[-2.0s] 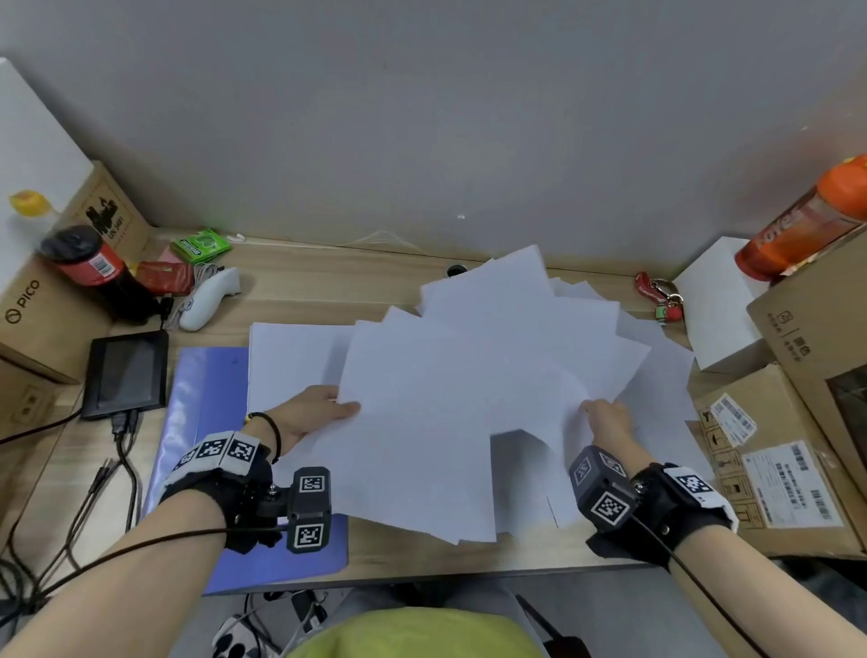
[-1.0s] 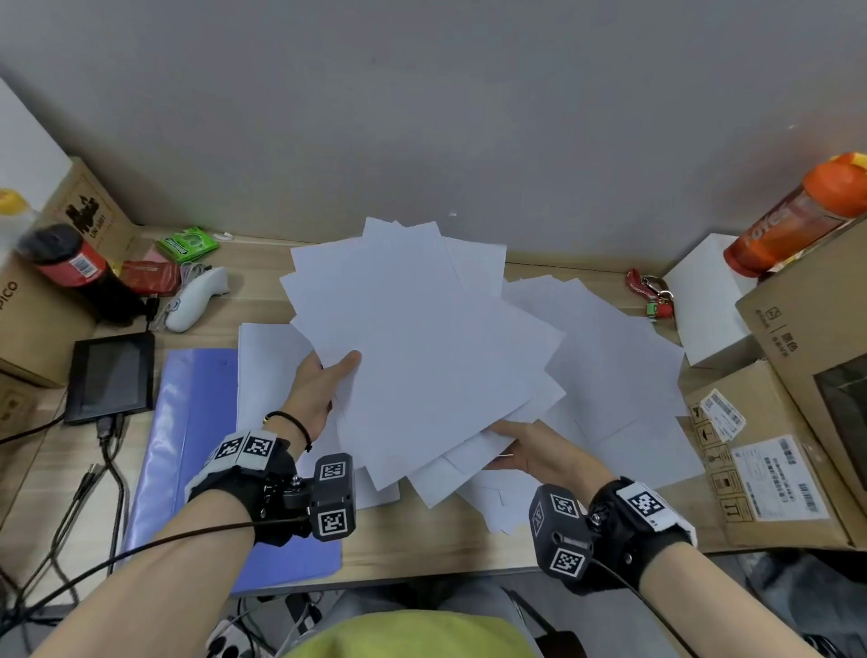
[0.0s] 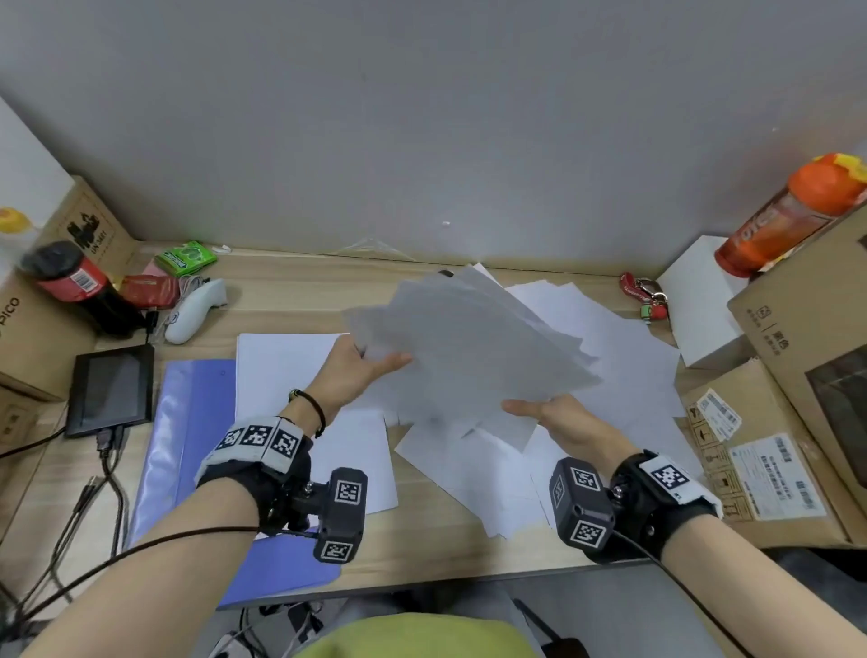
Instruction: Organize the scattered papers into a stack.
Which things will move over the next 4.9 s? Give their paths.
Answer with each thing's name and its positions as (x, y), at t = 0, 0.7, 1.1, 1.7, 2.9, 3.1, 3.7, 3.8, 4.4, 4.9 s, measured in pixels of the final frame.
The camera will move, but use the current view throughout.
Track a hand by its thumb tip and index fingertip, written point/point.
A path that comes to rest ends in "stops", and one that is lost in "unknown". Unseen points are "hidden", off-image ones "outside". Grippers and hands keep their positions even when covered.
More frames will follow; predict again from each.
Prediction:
bunch of white paper sheets: (467, 355) (479, 357) (487, 363) (496, 351) (312, 428) (310, 429) (328, 414) stops
thin bunch of white paper sheets: hidden hidden hidden hidden (479, 370) (479, 370) (479, 370) (479, 370) (479, 370) (507, 402)
left hand: (410, 354)/(407, 332) (433, 355)/(424, 313) (437, 380)/(439, 354) (435, 336)/(446, 320) (251, 410)/(252, 397) (236, 441)/(224, 423) (254, 419)/(252, 402) (264, 404)/(253, 384) (453, 406)/(428, 390) (495, 406)/(479, 389)
right hand: (499, 403)/(500, 382) (553, 397)/(533, 357) (546, 404)/(535, 383) (564, 356)/(552, 328) (385, 416)/(372, 406) (380, 428)/(373, 422) (393, 412)/(387, 405) (420, 398)/(410, 391) (585, 448)/(572, 431) (593, 437)/(578, 426)

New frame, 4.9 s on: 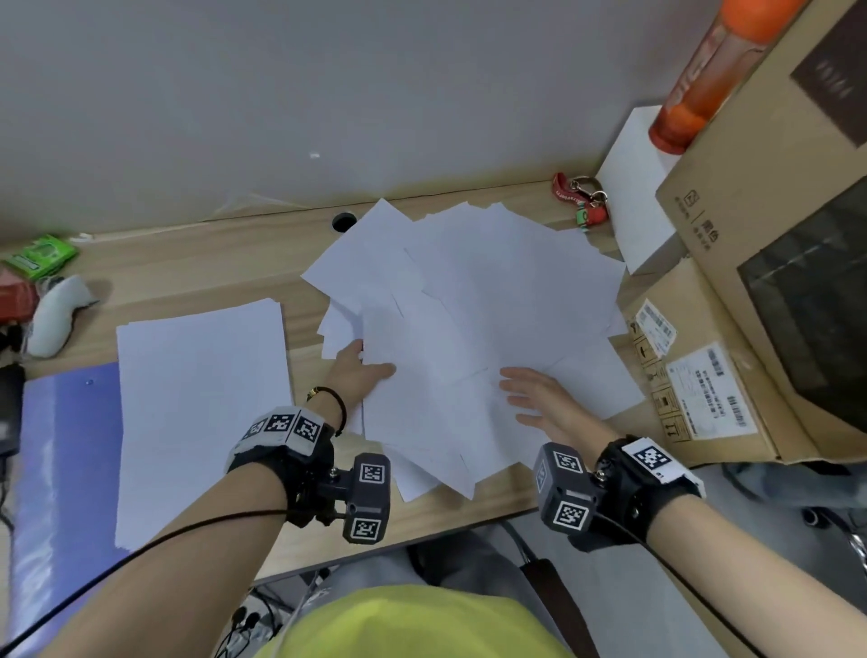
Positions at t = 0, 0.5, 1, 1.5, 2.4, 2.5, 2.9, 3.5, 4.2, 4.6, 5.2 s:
thin bunch of white paper sheets: (413, 360) (380, 343) (272, 271) (237, 324) (261, 452) (250, 461) (130, 306) (142, 316) (179, 358) (206, 426) (206, 411)
left hand: (396, 367)/(384, 349) (380, 329)/(386, 318) (189, 298)/(198, 264) (171, 367)/(164, 348) (193, 443)/(198, 429) (191, 445)/(198, 423) (37, 356)/(73, 332) (66, 346)/(59, 323) (102, 374)/(94, 343) (143, 424)/(139, 416) (135, 430)/(148, 403)
right hand: (513, 381)/(498, 370) (462, 360)/(451, 351) (410, 336)/(397, 349) (322, 366)/(324, 375) (311, 428)/(339, 419) (292, 434)/(312, 426) (219, 335)/(213, 301) (226, 357)/(217, 337) (262, 359)/(245, 342) (269, 410)/(284, 388) (272, 407)/(283, 388)

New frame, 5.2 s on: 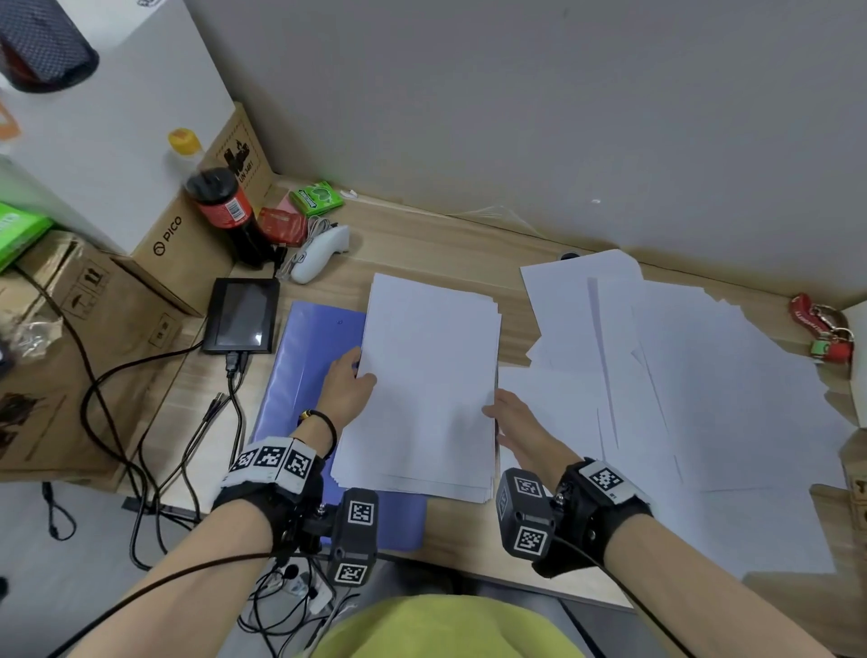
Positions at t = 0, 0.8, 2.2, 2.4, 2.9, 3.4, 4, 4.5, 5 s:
bunch of white paper sheets: (657, 393) (657, 393) (677, 404) (646, 398) (641, 400) (628, 392) (619, 393) (658, 394) (719, 330)
left hand: (367, 379)/(383, 360) (374, 385)/(368, 355) (570, 412)/(576, 390) (563, 386)/(553, 361) (571, 384)/(553, 359) (572, 385)/(548, 357) (577, 386)/(539, 356) (599, 398)/(585, 375) (597, 404)/(586, 379)
right hand: (484, 409)/(485, 393) (512, 407)/(502, 396) (731, 417)/(730, 398) (701, 437)/(694, 413) (717, 433)/(718, 412) (711, 419)/(736, 405) (684, 405)/(697, 402) (719, 421)/(730, 422) (810, 383)/(806, 361)

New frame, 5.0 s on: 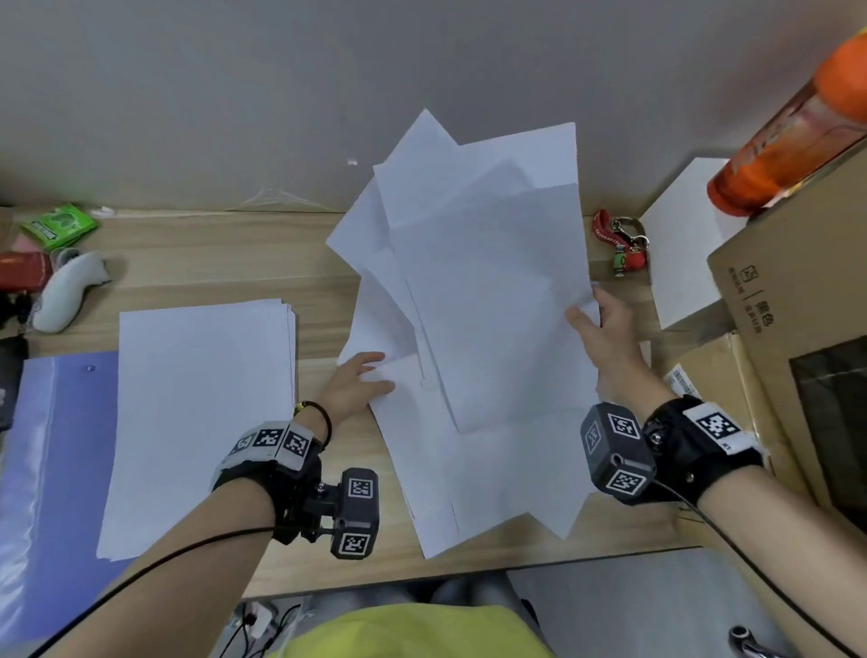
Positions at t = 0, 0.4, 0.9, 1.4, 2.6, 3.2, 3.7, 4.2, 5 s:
bunch of white paper sheets: (481, 278) (530, 225) (491, 393) (416, 347) (410, 425) (417, 440) (419, 424) (419, 405) (290, 257)
left hand: (392, 381)/(387, 356) (350, 355)/(352, 354) (205, 283)/(195, 273) (223, 301)/(217, 289) (354, 379)/(350, 368) (349, 411)/(345, 384) (351, 391)/(357, 390) (350, 367)/(358, 355) (241, 280)/(237, 247)
right hand: (568, 310)/(562, 289) (605, 291)/(607, 262) (572, 399)/(582, 400) (522, 409)/(531, 388) (546, 477)/(567, 452) (543, 452)/(538, 439) (535, 406)/(526, 404) (534, 403)/(532, 406) (426, 327)/(418, 296)

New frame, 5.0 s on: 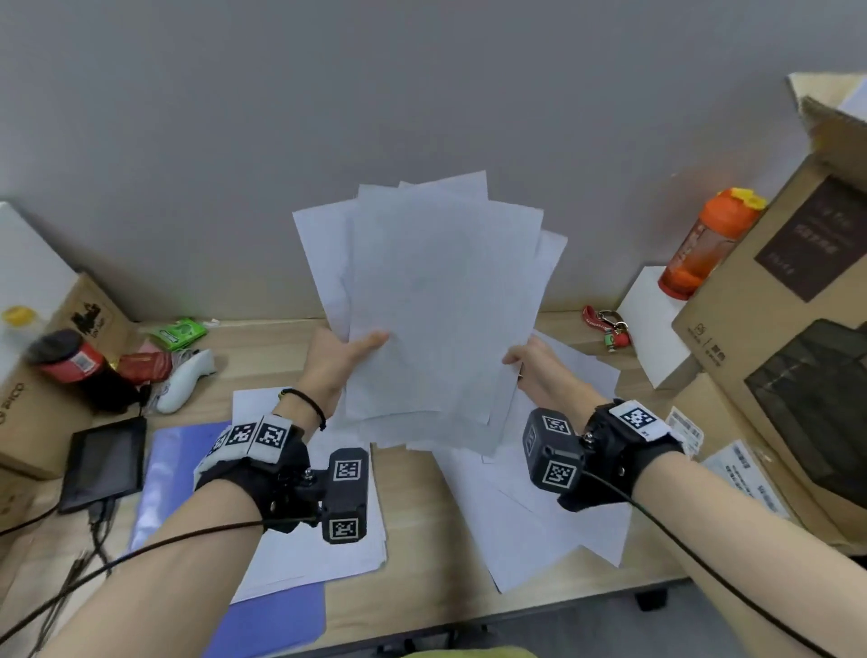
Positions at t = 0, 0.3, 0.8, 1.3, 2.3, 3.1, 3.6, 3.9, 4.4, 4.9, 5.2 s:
bunch of white paper sheets: (433, 312) (417, 370) (422, 392) (429, 383) (417, 395) (307, 470) (310, 437) stops
bunch of white paper sheets: (542, 448) (542, 448) (542, 448) (542, 448) (542, 448) (542, 448) (542, 448) (542, 448) (528, 407) stops
left hand: (388, 334)/(380, 318) (382, 356)/(378, 354) (388, 371)/(381, 355) (387, 370)/(388, 359) (362, 391)/(372, 381) (257, 478)/(248, 452) (327, 430)/(331, 411) (410, 424)/(410, 408) (450, 413)/(432, 395) (473, 402)/(470, 395) (462, 391)/(457, 396)
right hand: (501, 363)/(493, 344) (482, 396)/(465, 375) (485, 405)/(477, 388) (487, 402)/(480, 382) (478, 409)/(470, 412) (354, 459)/(360, 457) (446, 443)/(439, 441) (547, 445)/(537, 431) (591, 417)/(591, 402) (575, 442)/(558, 430) (581, 433)/(570, 417)

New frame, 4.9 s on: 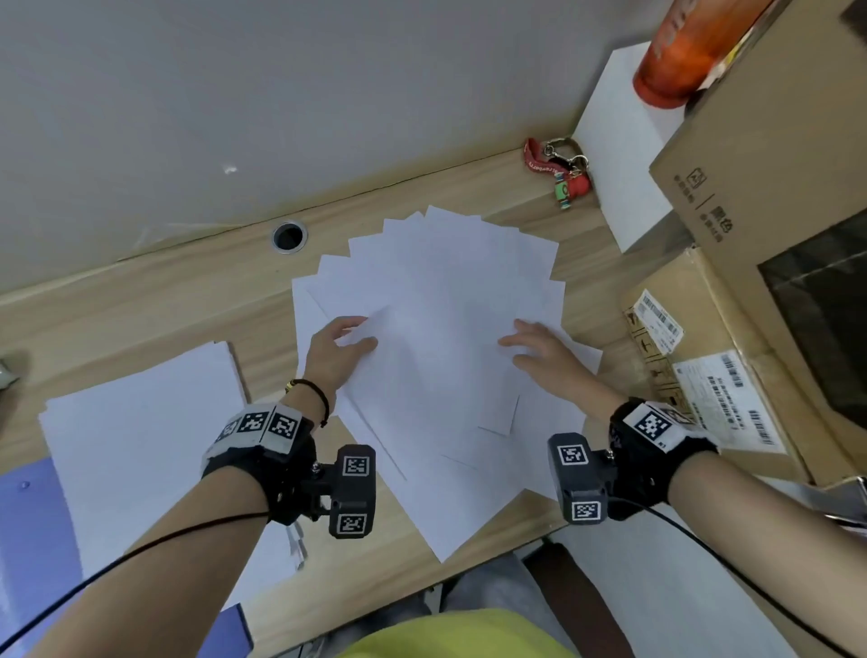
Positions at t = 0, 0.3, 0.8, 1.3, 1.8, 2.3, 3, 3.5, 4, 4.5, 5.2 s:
bunch of white paper sheets: (440, 346) (434, 347) (439, 348) (451, 321) (426, 325) (444, 320) (493, 364) (438, 373) (422, 362) (434, 384) (382, 332)
left hand: (374, 341)/(369, 329) (354, 331)/(351, 337) (391, 343)/(372, 309) (382, 317)/(382, 318) (367, 333)/(328, 310) (373, 334)/(349, 312) (383, 353)/(368, 322) (347, 373)/(334, 346) (354, 381)/(331, 344) (361, 379)/(335, 343) (336, 339)/(330, 323)
right hand: (516, 357)/(495, 344) (521, 349)/(506, 327) (528, 330)/(543, 313) (539, 324)/(554, 304) (506, 303)/(527, 293) (496, 326)/(500, 320) (563, 384)/(563, 372) (465, 313)/(473, 292) (463, 338)/(471, 269) (462, 345)/(454, 327) (467, 314)/(464, 287)

